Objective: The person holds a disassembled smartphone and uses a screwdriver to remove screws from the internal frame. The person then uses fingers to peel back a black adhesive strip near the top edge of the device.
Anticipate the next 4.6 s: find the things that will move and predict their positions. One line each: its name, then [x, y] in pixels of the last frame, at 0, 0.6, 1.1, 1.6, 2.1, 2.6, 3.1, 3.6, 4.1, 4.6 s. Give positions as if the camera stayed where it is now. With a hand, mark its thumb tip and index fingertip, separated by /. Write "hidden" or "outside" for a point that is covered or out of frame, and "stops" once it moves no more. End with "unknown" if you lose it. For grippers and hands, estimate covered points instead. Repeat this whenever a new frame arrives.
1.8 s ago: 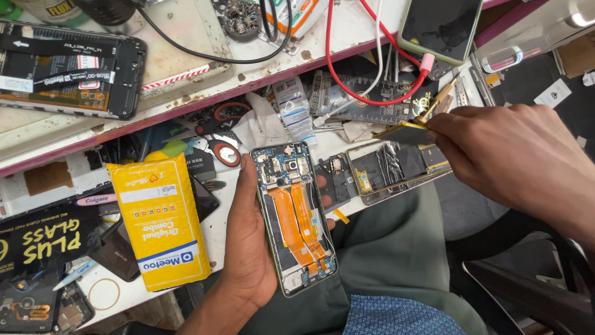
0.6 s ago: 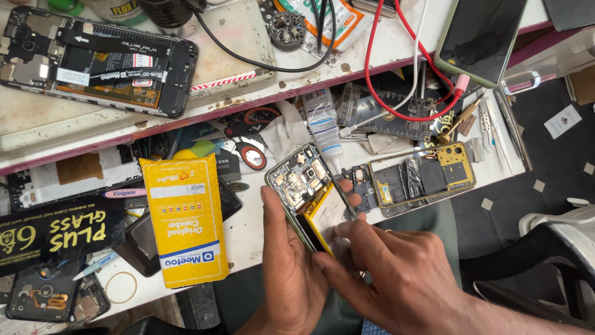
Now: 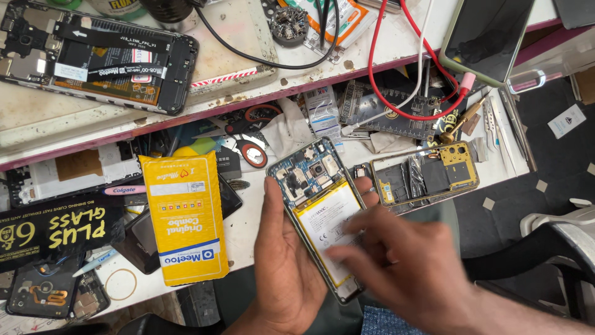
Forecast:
opened green smartphone: [323, 220] [329, 205] [338, 209] [352, 205] [355, 209] [353, 212] [350, 223] [289, 188] [271, 183] [288, 203]
white phone battery with yellow edges: [333, 231] [334, 218] [340, 226] [345, 222] [345, 228] [349, 230] [351, 241] [297, 204] [279, 199] [294, 217]
silver screwdriver with red cap: hidden [399, 237] [420, 201] [419, 224] [417, 226] [418, 228] [419, 235] [403, 216] [430, 187] [382, 177]
left hand: [260, 185]/[345, 172] [337, 205]/[342, 169] [351, 214]/[350, 180] [354, 225]/[347, 203] [355, 227]/[350, 213] [360, 235]/[350, 192] [363, 231]/[357, 194] [299, 176]/[307, 160] [275, 160]/[284, 147] [295, 176]/[303, 168]
right hand: [342, 256]/[360, 230] [355, 248]/[354, 254] [379, 204]/[377, 191] [378, 206]/[375, 202] [376, 205]/[368, 198] [375, 206]/[381, 209] [369, 200]/[374, 206] [388, 191]/[380, 177] [411, 153]/[395, 150] [363, 185]/[360, 161]

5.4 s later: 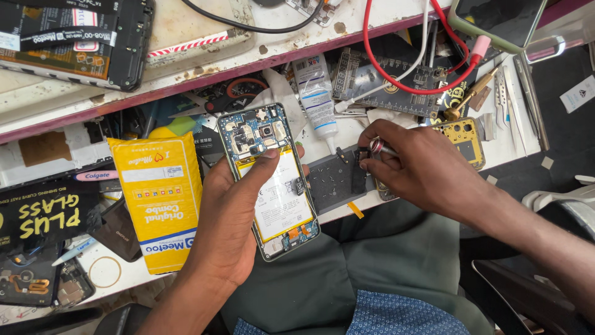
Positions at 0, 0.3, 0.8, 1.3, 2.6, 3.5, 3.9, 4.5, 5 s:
opened green smartphone: [269, 182] [269, 182] [272, 177] [263, 173] [272, 177] [276, 169] [324, 150] [355, 234] [352, 226]
white phone battery with yellow edges: [276, 195] [276, 195] [279, 189] [283, 186] [294, 187] [297, 180] [346, 146] [356, 232] [354, 226]
silver screwdriver with red cap: [387, 152] [400, 153] [424, 143] [422, 191] hidden [396, 223] [432, 194] [427, 190] [433, 193]
black plastic speaker cover: [359, 172] [361, 177] [367, 178] [358, 184] [341, 208] [345, 204] [406, 134] [355, 185] [348, 176]
left hand: [273, 153]/[281, 143] [273, 155]/[281, 144] [278, 163]/[268, 146] [265, 166]/[256, 138] [263, 169]/[267, 137] [260, 157]/[271, 123] [178, 155]/[288, 131] [335, 197]/[356, 207] [331, 195]/[353, 191]
right hand: [363, 166]/[364, 142] [366, 169]/[371, 155] [381, 163]/[383, 161] [372, 190]/[390, 178] [338, 256]/[336, 237] [351, 211]/[366, 227] [409, 147]/[411, 156] [381, 195]/[374, 165] [385, 186]/[375, 156]

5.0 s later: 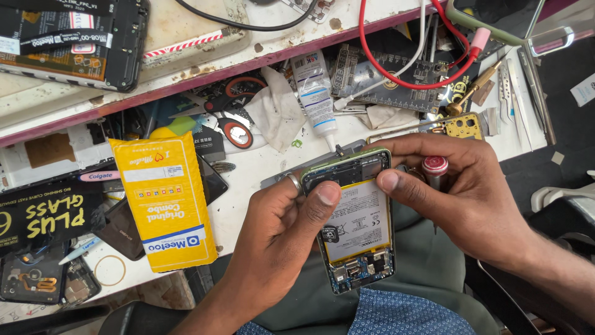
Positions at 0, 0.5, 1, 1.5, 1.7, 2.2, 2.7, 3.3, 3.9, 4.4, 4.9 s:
black plastic speaker cover: [348, 171] [353, 168] [355, 165] [352, 164] [350, 166] [350, 168] [350, 170] [350, 168] [349, 179] [351, 185] [349, 189]
left hand: [331, 191]/[353, 187] [311, 183]/[352, 203] [311, 178]/[349, 191] [302, 171]/[342, 196] [300, 169]/[339, 199] [301, 167]/[341, 197] [300, 167]/[338, 199] [308, 175]/[342, 192] [319, 180]/[327, 211] [327, 188]/[332, 202] [348, 203]/[346, 194]
right hand: [386, 181]/[375, 151] [392, 168]/[375, 146] [399, 164]/[375, 150] [403, 158]/[370, 158] [403, 155]/[380, 177] [407, 162]/[374, 165] [398, 171]/[371, 168] [405, 162]/[374, 157] [396, 180]/[378, 158] [387, 181]/[371, 167] [385, 177]/[370, 168]

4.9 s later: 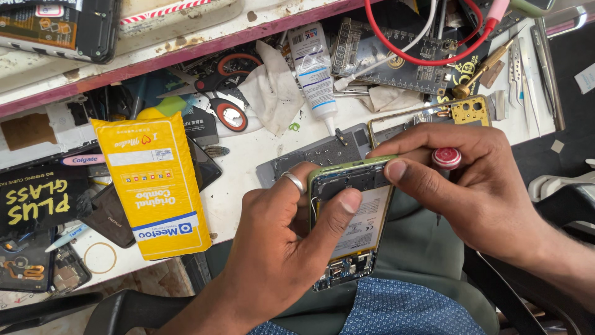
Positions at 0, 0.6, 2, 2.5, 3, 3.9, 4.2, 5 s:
opened green smartphone: [349, 225] [346, 235] [346, 227] [346, 233] [342, 233] [340, 242] [298, 240] [285, 218]
white phone battery with yellow edges: [353, 224] [349, 232] [348, 226] [349, 232] [347, 232] [344, 236] [298, 222] [285, 198]
silver screwdriver with red cap: [444, 173] [440, 182] [439, 177] [432, 182] [427, 185] [431, 176] [495, 109] [397, 143]
black plastic speaker cover: [351, 181] [345, 180] [346, 174] [347, 176] [346, 179] [346, 178] [295, 152] [275, 133]
left hand: [351, 197]/[347, 186] [343, 189]/[340, 189] [321, 183]/[334, 187] [336, 194]/[332, 199] [334, 197]/[327, 210] [335, 190]/[328, 206] [267, 145]/[284, 164] [248, 133]/[270, 140]
right hand: [390, 167]/[373, 157] [389, 173]/[377, 159] [385, 177]/[368, 156] [382, 170]/[364, 161] [386, 172]/[365, 166] [384, 181]/[372, 170] [488, 70]/[472, 66] [377, 161]/[387, 138]

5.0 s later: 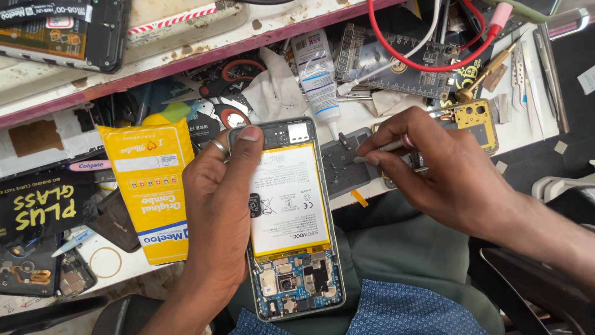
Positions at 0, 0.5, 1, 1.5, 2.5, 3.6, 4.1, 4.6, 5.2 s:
opened green smartphone: [287, 219] [293, 217] [296, 210] [304, 221] [309, 228] [322, 241] [324, 243] [287, 210] [295, 214]
white phone battery with yellow edges: [286, 199] [292, 199] [295, 196] [302, 202] [307, 208] [322, 225] [324, 226] [289, 196] [295, 199]
silver screwdriver with red cap: [398, 144] [395, 140] [394, 138] [421, 127] [414, 144] [412, 169] [409, 164] [416, 149] [393, 144]
black plastic speaker cover: [277, 135] [283, 136] [287, 137] [293, 148] [300, 153] [320, 168] [320, 169] [283, 143] [290, 145]
left hand: [250, 135]/[272, 142] [257, 136]/[281, 144] [264, 138]/[285, 144] [277, 145]/[294, 155] [286, 150]/[302, 161] [311, 166]/[319, 179] [311, 165]/[319, 180] [276, 137]/[268, 172] [280, 143]/[278, 168]
right hand: [378, 163]/[387, 140] [376, 155]/[385, 133] [379, 154]/[392, 129] [415, 133]/[438, 108] [402, 152]/[429, 125] [386, 175]/[414, 141] [391, 187]/[414, 143] [394, 150]/[424, 135] [373, 158]/[378, 142]

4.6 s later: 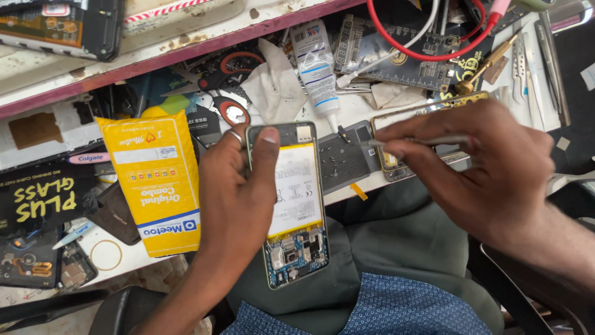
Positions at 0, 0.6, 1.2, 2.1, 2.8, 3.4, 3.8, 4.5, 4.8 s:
opened green smartphone: [287, 204] [295, 208] [296, 209] [307, 217] [311, 222] [313, 230] [319, 235] stops
white phone battery with yellow edges: [289, 190] [296, 193] [295, 195] [306, 202] [313, 208] [315, 215] [321, 220] [320, 224] [317, 220]
silver screwdriver with red cap: [418, 141] [394, 138] [402, 118] [416, 111] [405, 143] [405, 141] [415, 138] [417, 138] [427, 131]
black plastic speaker cover: [284, 136] [290, 138] [289, 140] [303, 148] [313, 155] [317, 160] [325, 166] stops
left hand: [276, 130]/[268, 165] [281, 136]/[278, 162] [282, 136]/[278, 164] [295, 144]/[296, 169] [305, 152]/[304, 171] [309, 154]/[311, 174] [318, 156]/[320, 175] [317, 161]/[319, 179] [312, 160]/[318, 176]
right hand: [396, 143]/[427, 128] [374, 151]/[380, 136] [398, 120]/[410, 104] [418, 108]/[429, 92] [389, 164]/[417, 126] [393, 168]/[419, 115] [397, 154]/[406, 104] [393, 160]/[417, 114] [392, 144]/[432, 105]

